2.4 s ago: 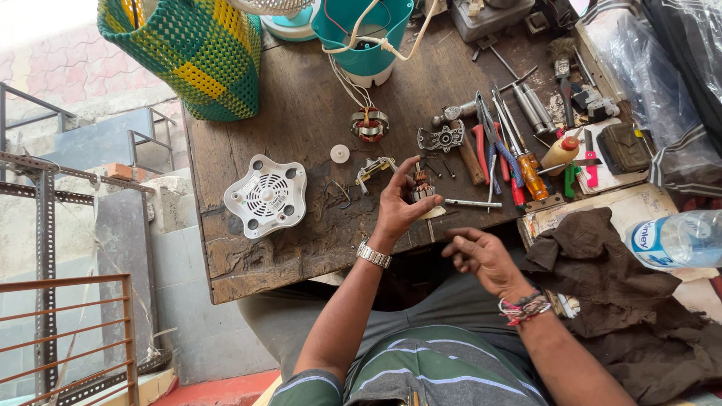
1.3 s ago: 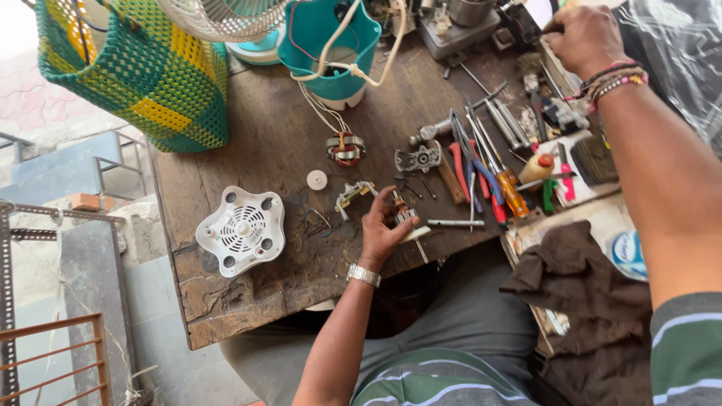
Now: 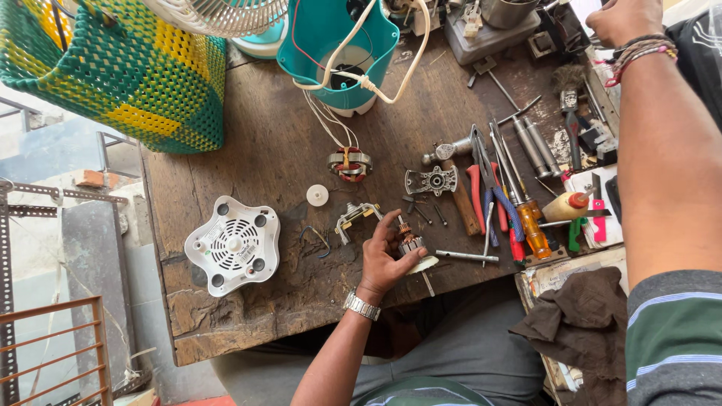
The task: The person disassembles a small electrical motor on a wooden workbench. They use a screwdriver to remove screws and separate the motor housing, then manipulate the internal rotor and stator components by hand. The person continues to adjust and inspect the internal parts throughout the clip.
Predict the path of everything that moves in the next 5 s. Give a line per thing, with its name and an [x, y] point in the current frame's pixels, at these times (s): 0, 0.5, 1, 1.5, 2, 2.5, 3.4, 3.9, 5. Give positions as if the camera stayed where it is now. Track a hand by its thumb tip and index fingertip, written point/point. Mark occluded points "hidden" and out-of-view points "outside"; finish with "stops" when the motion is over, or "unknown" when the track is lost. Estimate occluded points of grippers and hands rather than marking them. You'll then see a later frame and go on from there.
motor rotor with shaft and white fan: [411, 245] [411, 242] [415, 248] [416, 247] [413, 261] [413, 258] [414, 264] stops
small dark piece of sandpaper: hidden hidden [592, 11] [440, 222] [461, 232] [459, 229] [435, 244] [432, 248] [418, 259]
left hand: [423, 250]/[399, 209] [424, 249]/[400, 207] [426, 252]/[401, 210] [430, 255]/[405, 210] [423, 269]/[408, 222] [422, 268]/[408, 220] [421, 273]/[410, 227] stops
right hand: [589, 20]/[596, 19] [584, 16]/[600, 17] [613, 14]/[616, 3] [437, 238]/[453, 216] [463, 238]/[466, 224] [465, 233]/[455, 225] [426, 250]/[426, 233] [428, 249]/[428, 241] [414, 256]/[413, 250]

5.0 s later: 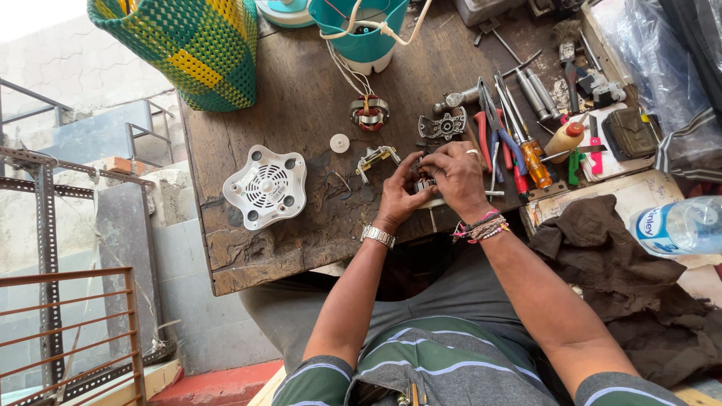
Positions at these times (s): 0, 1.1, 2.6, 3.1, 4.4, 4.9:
right hand: [425, 168]/[424, 162] [420, 170]/[419, 164] [430, 167]/[429, 161] [440, 164]/[438, 159] [428, 176]/[427, 170] [437, 172]/[436, 167]

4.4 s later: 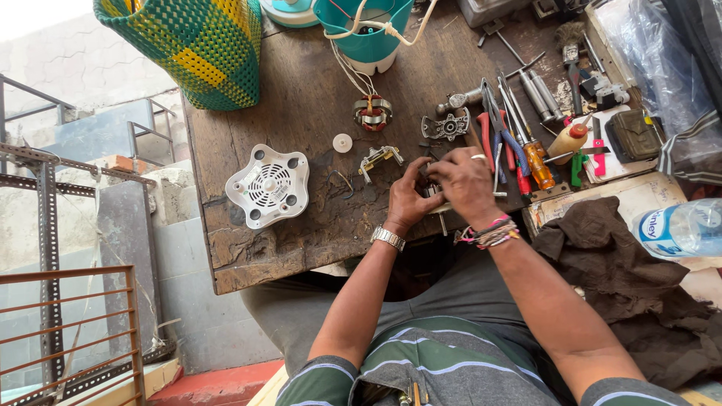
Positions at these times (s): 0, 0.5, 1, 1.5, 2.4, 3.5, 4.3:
right hand: [432, 176]/[431, 171] [441, 172]/[440, 168] [441, 168]/[438, 163] [444, 169]/[442, 164] [448, 170]/[446, 164] [437, 173]/[435, 167] [434, 172]/[434, 167]

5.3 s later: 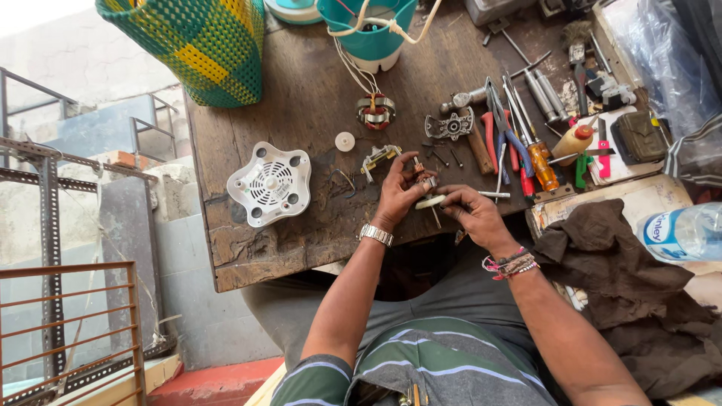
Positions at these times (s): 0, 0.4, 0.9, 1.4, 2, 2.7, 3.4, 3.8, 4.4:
left hand: [426, 186]/[417, 153] [435, 193]/[424, 153] stops
right hand: [446, 210]/[443, 204] [446, 212]/[444, 204] [438, 169]/[433, 163] [441, 169]/[432, 164] [435, 174]/[427, 170] [448, 168]/[441, 164] [434, 176]/[425, 172] [438, 169]/[429, 166] [430, 178]/[422, 173]

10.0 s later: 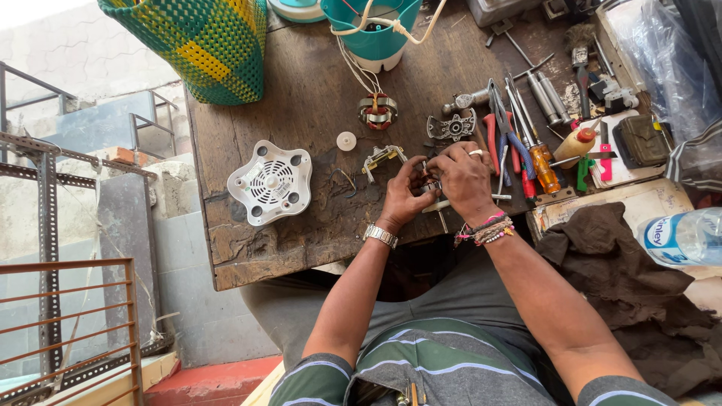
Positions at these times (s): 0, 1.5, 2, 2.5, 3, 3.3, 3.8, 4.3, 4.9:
right hand: [441, 169]/[431, 166] [450, 170]/[450, 164] [445, 167]/[443, 161] [446, 167]/[440, 162] [445, 165]/[439, 165] [432, 169]/[426, 170] stops

